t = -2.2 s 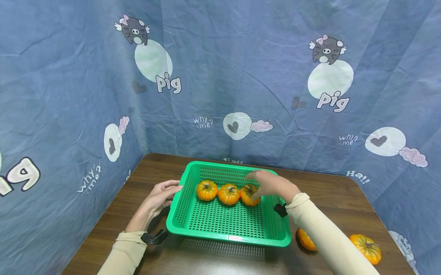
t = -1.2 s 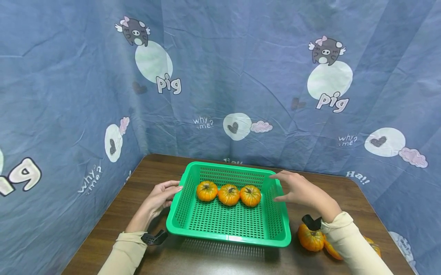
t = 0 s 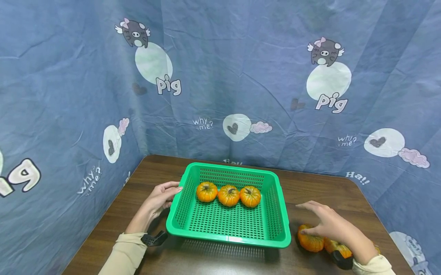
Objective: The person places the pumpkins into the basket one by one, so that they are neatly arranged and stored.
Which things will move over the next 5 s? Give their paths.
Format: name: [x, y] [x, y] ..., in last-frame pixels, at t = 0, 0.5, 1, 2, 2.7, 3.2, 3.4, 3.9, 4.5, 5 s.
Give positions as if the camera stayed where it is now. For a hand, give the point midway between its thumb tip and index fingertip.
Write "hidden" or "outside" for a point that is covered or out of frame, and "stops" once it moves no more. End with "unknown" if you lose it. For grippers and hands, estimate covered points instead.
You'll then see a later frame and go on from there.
small orange pumpkin: [310, 239] [310, 239] [310, 237] [310, 235] [308, 229] [307, 220] [305, 218] [301, 214] [297, 211] [287, 208]
right hand: [290, 218] [295, 229] [298, 235] [297, 232] [295, 225] [294, 217] [292, 216] [288, 212] [284, 209] [275, 205]

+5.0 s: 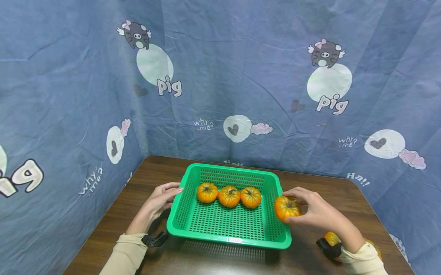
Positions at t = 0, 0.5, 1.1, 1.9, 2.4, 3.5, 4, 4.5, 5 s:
small orange pumpkin: [287, 209] [278, 209] [263, 209] [245, 209] [231, 210] [209, 216] [204, 215] stops
right hand: [275, 206] [265, 206] [250, 207] [233, 209] [219, 210] [200, 217] [196, 214] [196, 212] [197, 208]

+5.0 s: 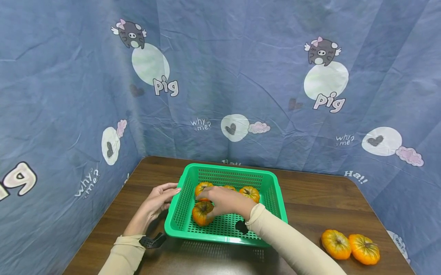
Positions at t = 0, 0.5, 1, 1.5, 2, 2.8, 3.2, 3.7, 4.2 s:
right hand: [195, 208] [202, 201] [216, 198] [228, 195] [246, 199] [270, 206] [284, 212] [302, 225] [316, 231]

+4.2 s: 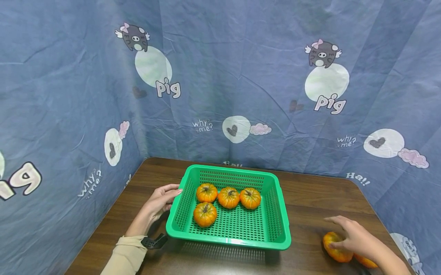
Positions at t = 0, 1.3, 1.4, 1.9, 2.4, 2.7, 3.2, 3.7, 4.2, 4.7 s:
small orange-green pumpkin: [337, 247] [332, 245] [330, 243] [322, 236] [314, 226] [307, 219] [299, 210] [289, 206] [274, 206] [258, 207]
right hand: [318, 232] [319, 242] [317, 241] [308, 234] [300, 224] [294, 218] [287, 210] [278, 206] [263, 206] [248, 207]

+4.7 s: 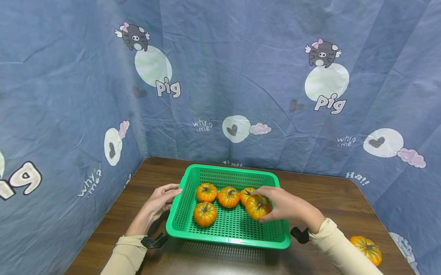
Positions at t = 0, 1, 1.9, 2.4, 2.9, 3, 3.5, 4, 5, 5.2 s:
small orange-green pumpkin: [258, 207] [236, 213] [228, 218] stops
right hand: [248, 207] [226, 213] [220, 218] [220, 217] [228, 214] [230, 213] [242, 207] [261, 206] [307, 222] [315, 227]

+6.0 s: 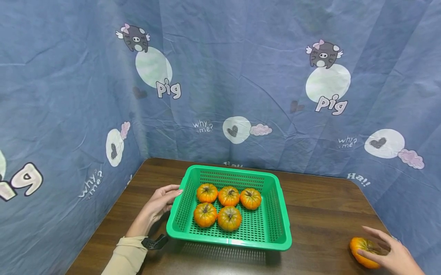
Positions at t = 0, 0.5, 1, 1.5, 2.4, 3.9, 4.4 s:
small orange pumpkin: [366, 252] [366, 252] [366, 253] [358, 246] [331, 227] [279, 202] [264, 207]
right hand: [350, 235] [353, 240] [352, 241] [343, 236] [316, 221] [267, 200] [253, 205]

